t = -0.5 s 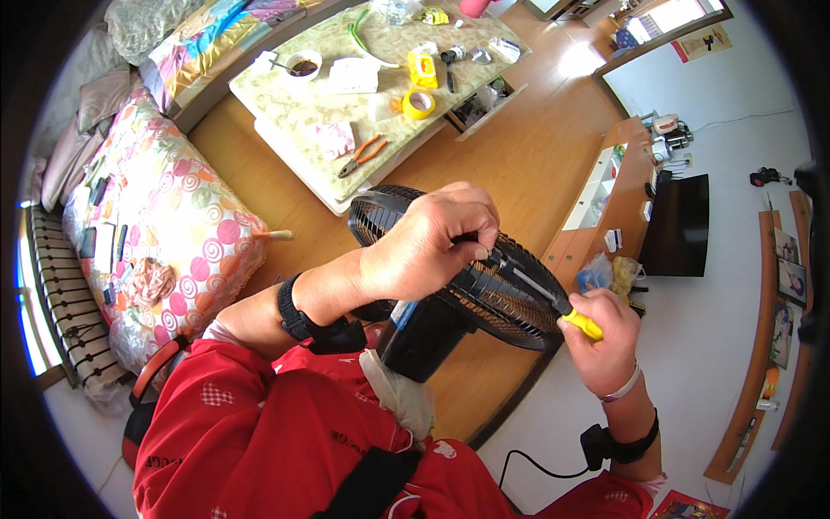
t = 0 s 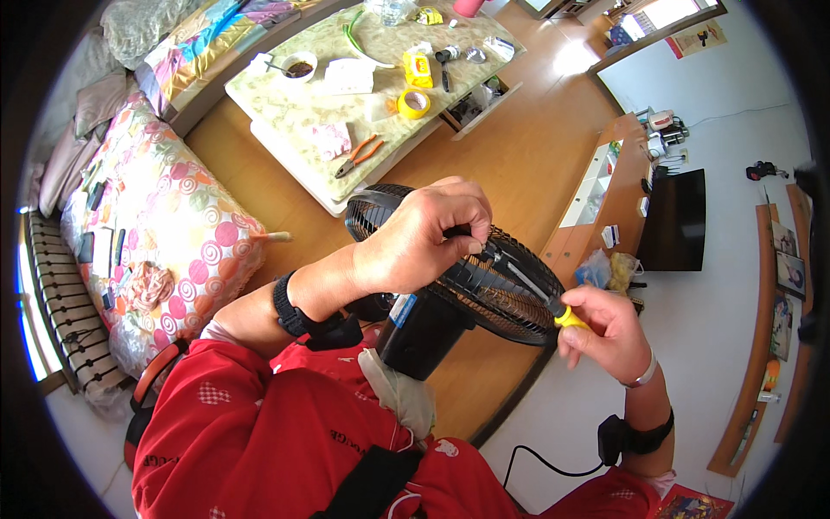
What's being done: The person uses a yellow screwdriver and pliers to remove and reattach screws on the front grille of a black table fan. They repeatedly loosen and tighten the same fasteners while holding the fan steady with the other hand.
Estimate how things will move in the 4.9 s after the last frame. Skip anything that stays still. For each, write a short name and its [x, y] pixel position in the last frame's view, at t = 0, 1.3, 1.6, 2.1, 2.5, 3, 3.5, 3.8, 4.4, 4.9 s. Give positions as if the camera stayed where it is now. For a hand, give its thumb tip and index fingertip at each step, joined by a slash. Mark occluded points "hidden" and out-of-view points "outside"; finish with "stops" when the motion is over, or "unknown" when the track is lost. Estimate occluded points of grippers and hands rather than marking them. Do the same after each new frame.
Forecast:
right hand: [564, 333]/[562, 309] [568, 315]/[568, 290] [569, 314]/[567, 290] [574, 314]/[572, 289] [574, 317]/[573, 293] [559, 306]/[561, 290] stops

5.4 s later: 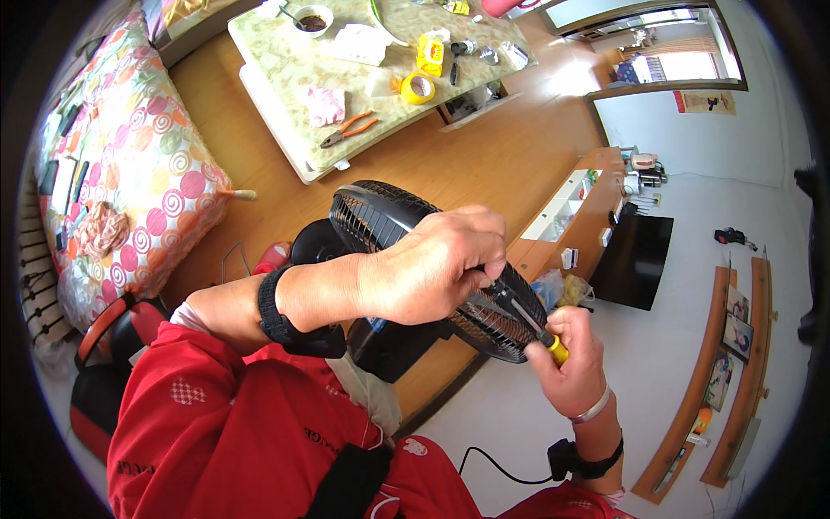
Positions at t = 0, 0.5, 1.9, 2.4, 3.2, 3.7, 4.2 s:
yellow-handled screwdriver: [545, 336] [542, 333] [536, 318] [527, 321] [530, 313] [527, 310] [539, 331]
right hand: [534, 344]/[547, 327] [538, 345]/[543, 339] [532, 324]/[538, 315] [523, 329]/[532, 328] [529, 316]/[535, 313] [525, 313]/[530, 317] [527, 325]/[534, 315]

